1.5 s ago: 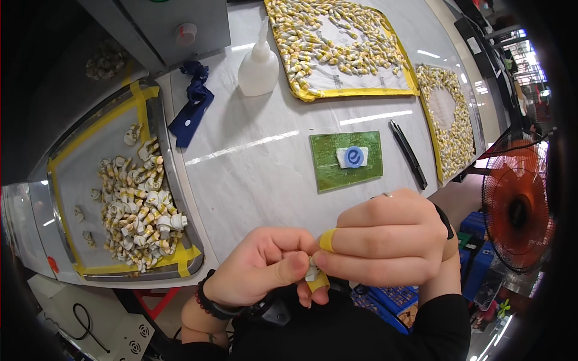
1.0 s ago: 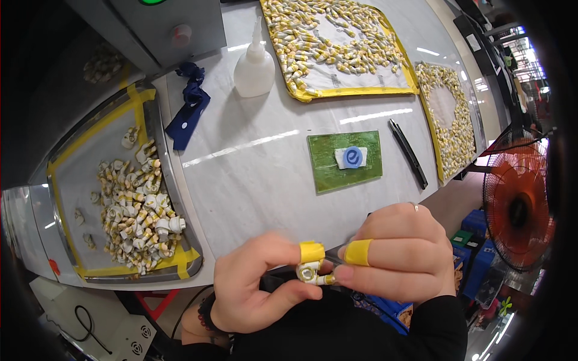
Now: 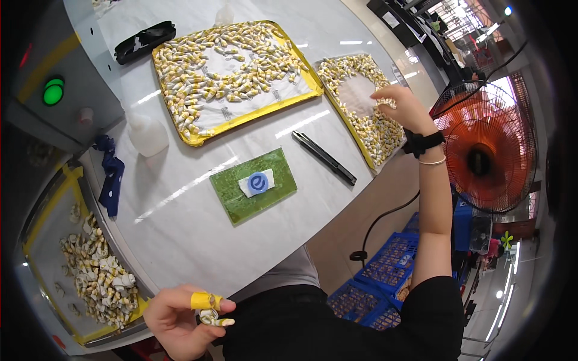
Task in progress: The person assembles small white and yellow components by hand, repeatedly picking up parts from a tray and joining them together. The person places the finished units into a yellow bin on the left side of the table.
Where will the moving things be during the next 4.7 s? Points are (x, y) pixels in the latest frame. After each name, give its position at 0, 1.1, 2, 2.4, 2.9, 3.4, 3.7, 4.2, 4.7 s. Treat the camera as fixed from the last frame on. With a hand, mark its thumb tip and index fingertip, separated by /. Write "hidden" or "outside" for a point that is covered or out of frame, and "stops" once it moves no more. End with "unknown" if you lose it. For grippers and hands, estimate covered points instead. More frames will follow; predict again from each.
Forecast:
white and yellow figurine torso: (209, 317) (199, 314) (204, 312) (191, 313) (229, 313) (242, 319) (235, 311) (234, 306) (249, 313)
white and yellow figurine leg: (226, 322) (215, 318) (222, 317) (208, 317) (250, 313) (264, 319) (257, 314) (241, 318) (259, 321)
white and yellow figurine leg: hidden (368, 109) (312, 152) (263, 190) (246, 295) (241, 308) (236, 301) (227, 313) (247, 313)
left hand: (222, 333)/(200, 298) (210, 327)/(185, 296) (217, 328)/(193, 297) (207, 332)/(183, 297) (261, 332)/(215, 303) (261, 323)/(233, 312) (256, 320)/(232, 302) (239, 313)/(229, 295) (250, 316)/(247, 305)
right hand: (380, 102)/(375, 94) (370, 108)/(369, 105) (293, 185)/(288, 178) (282, 193)/(274, 187) (257, 289)/(249, 289) (245, 306)/(246, 304) (246, 299)/(238, 294) (254, 304)/(241, 296) (257, 315)/(257, 306)

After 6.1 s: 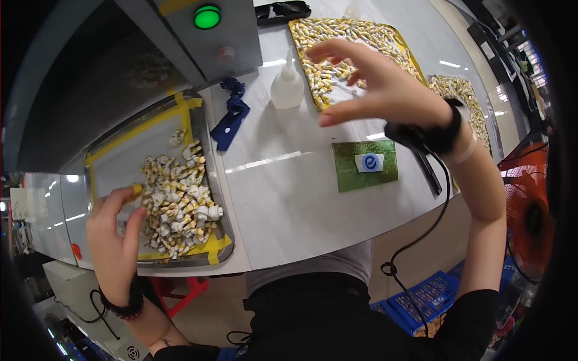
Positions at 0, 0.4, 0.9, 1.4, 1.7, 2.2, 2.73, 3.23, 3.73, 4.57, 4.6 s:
white plastic glue bottle: (287, 88) (359, 89) (424, 185) (423, 186) (422, 186) (296, 100) (259, 102) stops
white and yellow figurine torso: hidden hidden (134, 103) (170, 215) (231, 310) (250, 312) (234, 303) (266, 298) (297, 270) (331, 244) (332, 244)
white and yellow figurine leg: hidden hidden hidden hidden hidden hidden hidden (386, 68) (383, 102) (351, 230) (346, 233)
left hand: (129, 212)/(122, 194) (148, 96)/(144, 80) (132, 101)/(134, 95) (188, 331)/(198, 310) (232, 333)/(248, 308) (247, 329)/(268, 301) (237, 318)/(248, 296) (265, 317)/(278, 289) (291, 286)/(302, 254) (312, 237)/(331, 238) (313, 235)/(332, 240)
right hand: (326, 125)/(313, 60) (349, 108)/(347, 86) (413, 198)/(424, 184) (414, 200)/(427, 186) (415, 200)/(425, 186) (306, 114)/(308, 93) (398, 65)/(385, 46) (394, 72)/(388, 66) (400, 160)/(393, 153) (374, 212)/(363, 208) (370, 216)/(359, 215)

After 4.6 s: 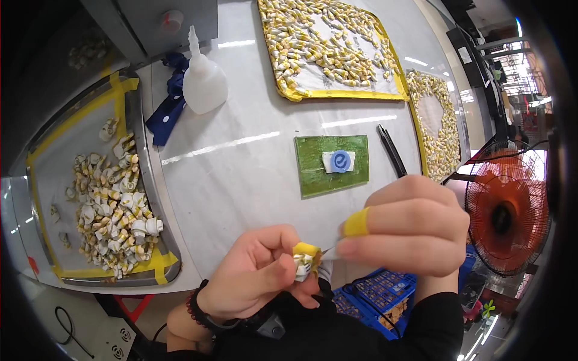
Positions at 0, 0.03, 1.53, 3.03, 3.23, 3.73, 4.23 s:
white and yellow figurine torso: (303, 266) (304, 266) (273, 264) (295, 294) (301, 295) (307, 300) (315, 305)
white and yellow figurine leg: (331, 254) (324, 258) (279, 270) (320, 299) (325, 299) (332, 303) (338, 308)
white and yellow figurine leg: hidden hidden (420, 93) (338, 272) (324, 282) (326, 287) (330, 294)
left hand: (280, 262)/(301, 256) (282, 259)/(302, 259) (252, 276)/(278, 246) (319, 317)/(288, 269) (320, 316)/(295, 277) (322, 309)/(306, 283) (325, 307)/(311, 288)
right hand: (357, 229)/(348, 230) (352, 235)/(343, 238) (420, 99)/(421, 93) (344, 261)/(352, 258) (331, 278)/(336, 275) (335, 278)/(343, 276) (338, 291)/(345, 285)

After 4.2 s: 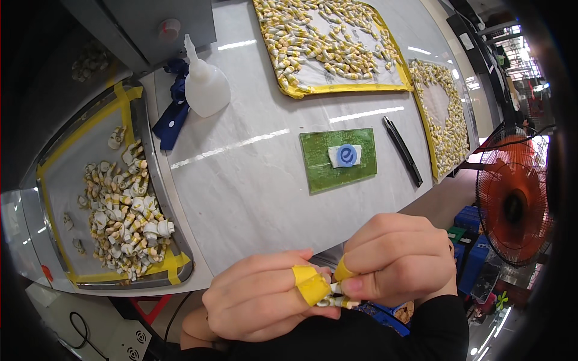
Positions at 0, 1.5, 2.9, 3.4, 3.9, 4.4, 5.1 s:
white and yellow figurine torso: (323, 300) (329, 288) hidden hidden hidden hidden hidden
left hand: (334, 301)/(318, 283) (327, 304)/(329, 270) (110, 224)/(86, 186) (88, 89)/(83, 61) (106, 35)/(117, 31) (85, 85)/(85, 55) (117, 64)/(105, 46)
right hand: (345, 285)/(352, 279) (344, 299)/(341, 281) (392, 230)/(389, 229) (388, 239)/(386, 235) (402, 232)/(400, 232) (396, 231)/(397, 227) (393, 239)/(394, 233)

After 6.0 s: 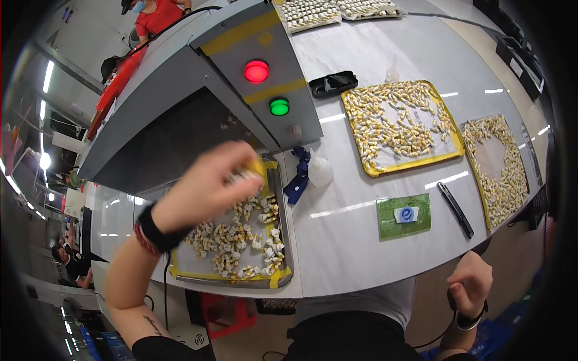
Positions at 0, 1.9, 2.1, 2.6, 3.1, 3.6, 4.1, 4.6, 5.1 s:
handful of figurine torsos: (242, 179) (326, 233) stops
white and yellow figurine torso: hidden (305, 245) (305, 245) (305, 245) (305, 245) (301, 244) (328, 302) (331, 275) (336, 278)
white and yellow figurine leg: hidden hidden hidden hidden hidden (402, 142) (405, 141) (406, 218) (403, 217)
left hand: (257, 185)/(253, 172) (257, 136)/(255, 110) (251, 135)/(253, 118) (244, 115)/(248, 109) (239, 201)/(238, 189) (296, 258)/(302, 247) (306, 285)/(331, 285) (319, 274)/(331, 266) (318, 269)/(337, 262)
right hand: (448, 283)/(450, 281) (439, 273)/(442, 271) (433, 272)/(437, 270) (432, 272)/(437, 271) (466, 249)/(471, 244) (413, 144)/(410, 136) (419, 150)/(411, 144) (421, 220)/(413, 215) (417, 220)/(410, 214)

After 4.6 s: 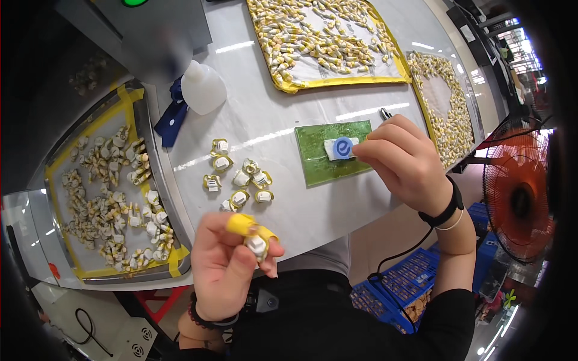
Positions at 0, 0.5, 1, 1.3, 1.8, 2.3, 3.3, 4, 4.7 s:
white and yellow figurine torso: (256, 245) (266, 250) (281, 240) (295, 238) (316, 248) (315, 248) (332, 267) (313, 266) (295, 269)
white and yellow figurine leg: (354, 153) (349, 152) (352, 233) (339, 263) (358, 243) (331, 243) (334, 259) (326, 275) (301, 276)
left hand: (238, 252)/(254, 232) (235, 245)/(263, 226) (272, 254)/(286, 214) (307, 256)/(298, 212) (320, 255)/(312, 220) (293, 241)/(326, 235) (322, 256)/(338, 258) (321, 280)/(325, 245) (277, 275)/(311, 257)
right hand: (374, 157)/(366, 149) (368, 156)/(360, 149) (355, 228)/(356, 218) (340, 257)/(337, 242) (358, 245)/(357, 225) (348, 228)/(347, 230) (345, 251)/(347, 252) (454, 171)/(461, 154) (429, 78)/(431, 74)

